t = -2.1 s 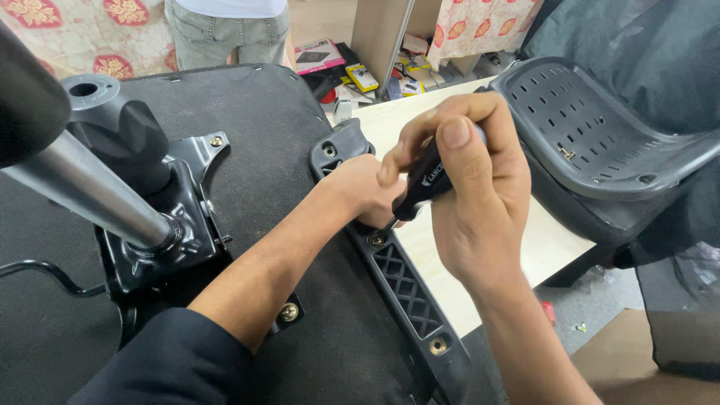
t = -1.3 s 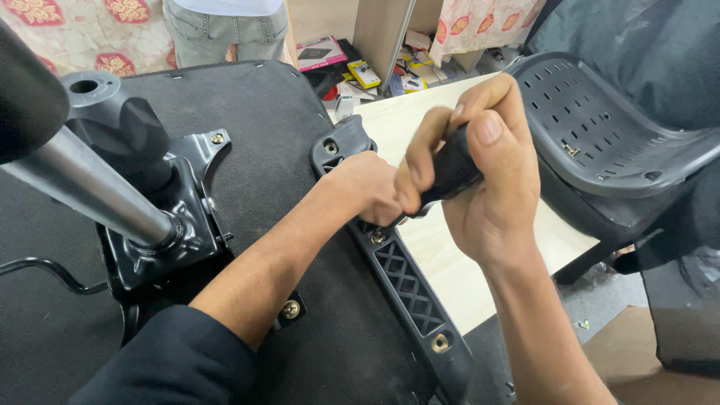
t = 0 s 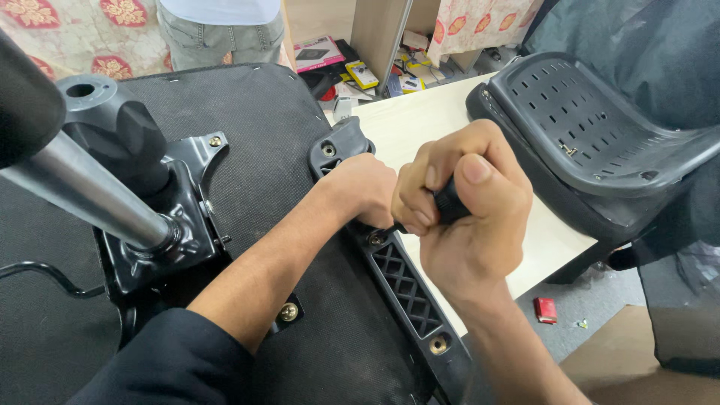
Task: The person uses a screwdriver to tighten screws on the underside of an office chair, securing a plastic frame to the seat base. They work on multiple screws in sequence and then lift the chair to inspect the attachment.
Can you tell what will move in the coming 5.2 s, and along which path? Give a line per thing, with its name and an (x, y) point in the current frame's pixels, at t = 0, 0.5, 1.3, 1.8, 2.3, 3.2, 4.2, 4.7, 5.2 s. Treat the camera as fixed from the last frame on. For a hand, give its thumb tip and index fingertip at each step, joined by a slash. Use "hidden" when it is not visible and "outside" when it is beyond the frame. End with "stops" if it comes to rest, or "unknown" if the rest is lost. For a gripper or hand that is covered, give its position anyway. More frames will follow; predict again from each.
black-handled screwdriver: (439, 206) (434, 178) (436, 186) (441, 200) (448, 183) (442, 197) (433, 193) (431, 171) (433, 194)
left hand: (383, 213)/(379, 208) (396, 220)/(378, 210) (387, 214)/(375, 213) (386, 212)/(383, 208) (386, 212)/(376, 212) (386, 213)/(383, 214) (381, 217)/(381, 211) (398, 217)/(381, 211) (383, 219)/(385, 215)
right hand: (480, 158)/(444, 189) (466, 104)/(457, 122) (472, 131)/(461, 139) (480, 141)/(459, 160) (504, 130)/(480, 154) (494, 133)/(461, 169) (467, 143)/(437, 164) (461, 94)/(449, 113) (473, 136)/(438, 176)

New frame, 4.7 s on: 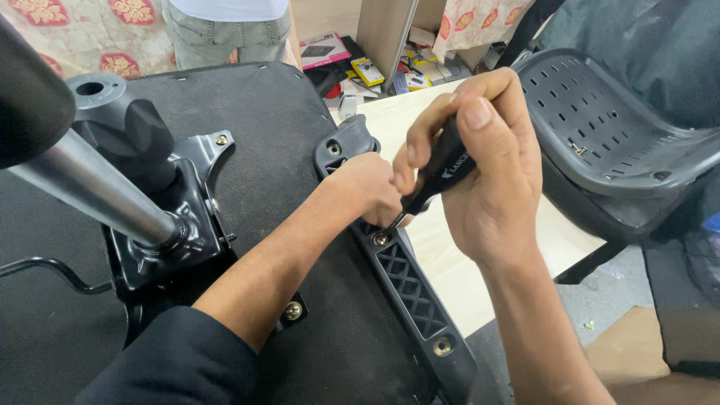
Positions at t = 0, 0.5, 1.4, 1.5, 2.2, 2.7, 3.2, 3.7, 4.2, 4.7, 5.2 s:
black-handled screwdriver: (439, 172) (441, 196) (440, 182) (444, 181) (431, 174) (450, 190) (434, 165) (444, 191) (438, 185) (447, 188) (437, 194)
left hand: (402, 216)/(385, 210) (387, 218)/(389, 213) (394, 215)/(383, 212) (391, 216)/(382, 213) (397, 218)/(387, 210) (384, 212)/(378, 211) (402, 214)/(388, 208) (380, 215)/(378, 215) (399, 221)/(392, 202) (385, 217)/(378, 214) (386, 218)/(385, 212)
right hand: (472, 94)/(459, 113) (483, 137)/(446, 178) (490, 119)/(459, 137) (496, 116)/(462, 146) (471, 130)/(444, 119) (512, 142)/(482, 175) (476, 120)/(453, 109) (501, 143)/(474, 176) (499, 132)/(460, 137) (503, 126)/(479, 165) (488, 135)/(450, 155)

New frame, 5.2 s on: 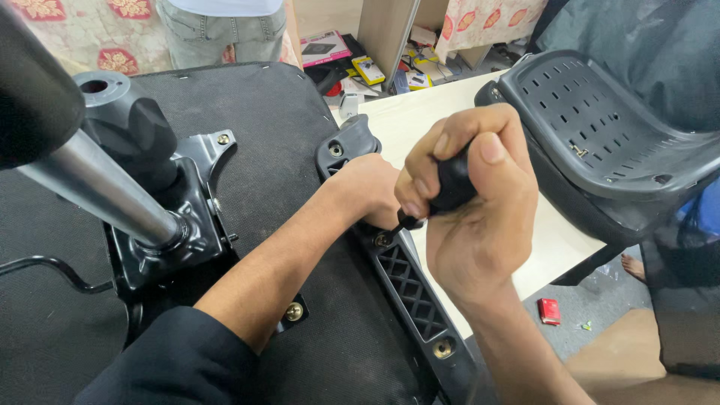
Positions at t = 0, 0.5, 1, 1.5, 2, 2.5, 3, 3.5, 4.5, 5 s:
black-handled screwdriver: (439, 194) (447, 186) (430, 207) (458, 190) (449, 195) (457, 185) (442, 197) (455, 182) (441, 169) (441, 189)
left hand: (386, 218)/(385, 211) (389, 218)/(381, 214) (393, 216)/(390, 209) (391, 214)/(379, 212) (390, 214)/(385, 211) (396, 216)/(382, 213) (390, 212)/(383, 210) (401, 215)/(381, 211) stops
right hand: (491, 135)/(452, 155) (506, 128)/(473, 153) (476, 147)/(443, 166) (522, 125)/(485, 166) (509, 132)/(469, 148) (520, 122)/(481, 156) (489, 136)/(458, 154) (512, 118)/(485, 160) (503, 104)/(466, 120) (498, 138)/(464, 158)

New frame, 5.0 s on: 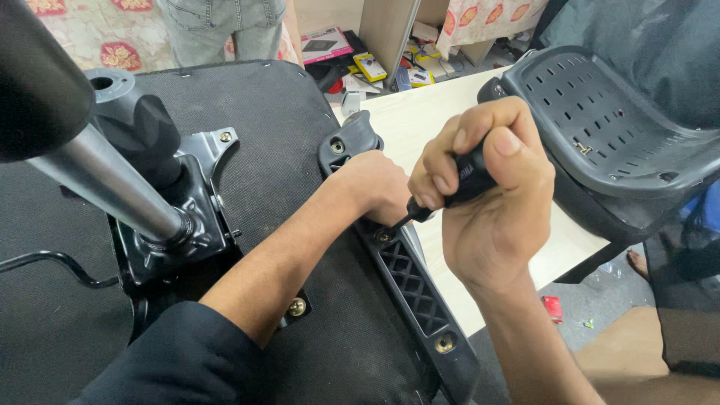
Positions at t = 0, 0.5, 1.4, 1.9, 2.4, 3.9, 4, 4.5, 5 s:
black-handled screwdriver: (448, 188) (439, 184) (456, 176) (455, 181) (458, 190) (424, 212) (436, 197) (454, 196) (438, 193)
right hand: (507, 137)/(472, 157) (468, 141)/(454, 137) (530, 115)/(486, 125) (525, 119)/(482, 140) (535, 146)/(507, 143) (450, 163)/(437, 175) (473, 136)/(457, 155) (505, 138)/(488, 149) (468, 145)/(452, 161)

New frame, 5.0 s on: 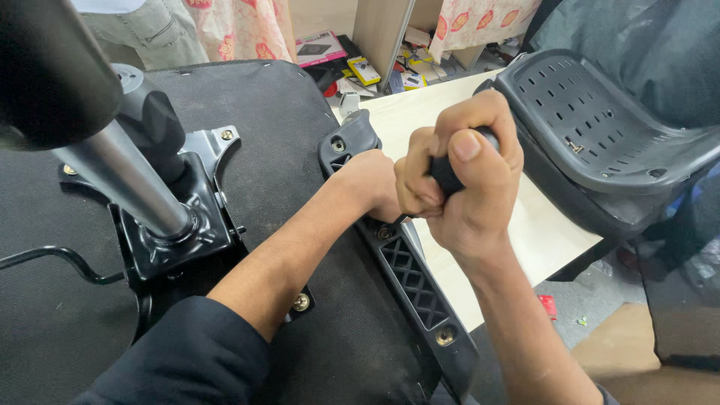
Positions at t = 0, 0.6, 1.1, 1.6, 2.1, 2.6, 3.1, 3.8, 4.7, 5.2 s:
black-handled screwdriver: (439, 182) (430, 180) (444, 198) (483, 196) (463, 229) (436, 261) (436, 245) (439, 245) (436, 249) (527, 191)
black office chair seat with gas lift: (205, 227) (205, 227) (205, 227) (205, 227) (205, 227) (205, 227) (214, 230) (205, 228) (212, 232) (221, 240)
left hand: (395, 209)/(389, 206) (394, 216)/(388, 200) (392, 214)/(392, 203) (400, 207)/(389, 200) (402, 207)/(386, 200) (403, 207)/(386, 199) (414, 208)/(396, 202) (413, 211)/(393, 204) (407, 206)/(390, 201) (404, 206)/(388, 203)
right hand: (467, 135)/(451, 153) (461, 144)/(446, 138) (482, 150)/(451, 172) (521, 131)/(506, 147) (411, 237)/(434, 217) (397, 248)/(386, 241) (400, 250)/(411, 242) (401, 251)/(429, 251) (402, 247)/(421, 260) (557, 154)/(567, 149)

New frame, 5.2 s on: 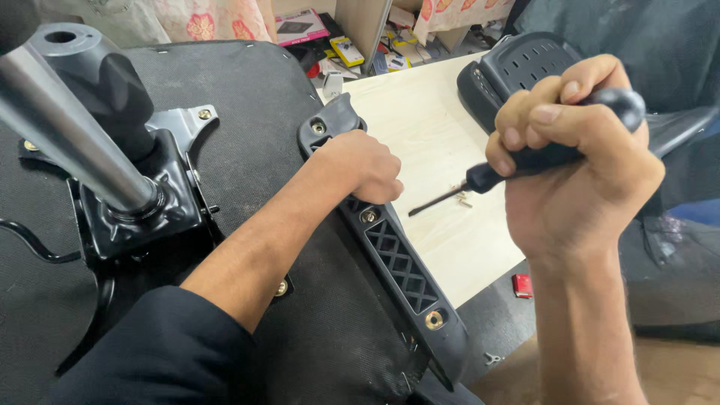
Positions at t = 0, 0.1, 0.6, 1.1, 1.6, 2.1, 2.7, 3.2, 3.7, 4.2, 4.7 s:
black-handled screwdriver: (523, 161) (512, 154) (440, 154) (430, 151) (432, 158) (436, 150) (423, 137) (432, 158) (443, 170) (496, 163) (444, 259)
left hand: (389, 186)/(372, 182) (388, 188)/(371, 183) (392, 189)/(375, 184) (393, 194)/(378, 190) (387, 202)/(372, 190) (393, 196)/(382, 191) (397, 197)/(383, 188) (379, 197)/(377, 192) (374, 196)/(377, 194) (392, 193)/(374, 188) (394, 190)/(376, 183)
right hand: (558, 119)/(569, 113) (552, 109)/(566, 98) (452, 127)/(469, 98) (467, 84)/(460, 94) (488, 98)/(446, 121) (498, 94)/(454, 109) (470, 75)/(436, 81) (469, 103)/(447, 105) (484, 96)/(448, 141) (463, 119)/(472, 126) (371, 238)/(394, 227)

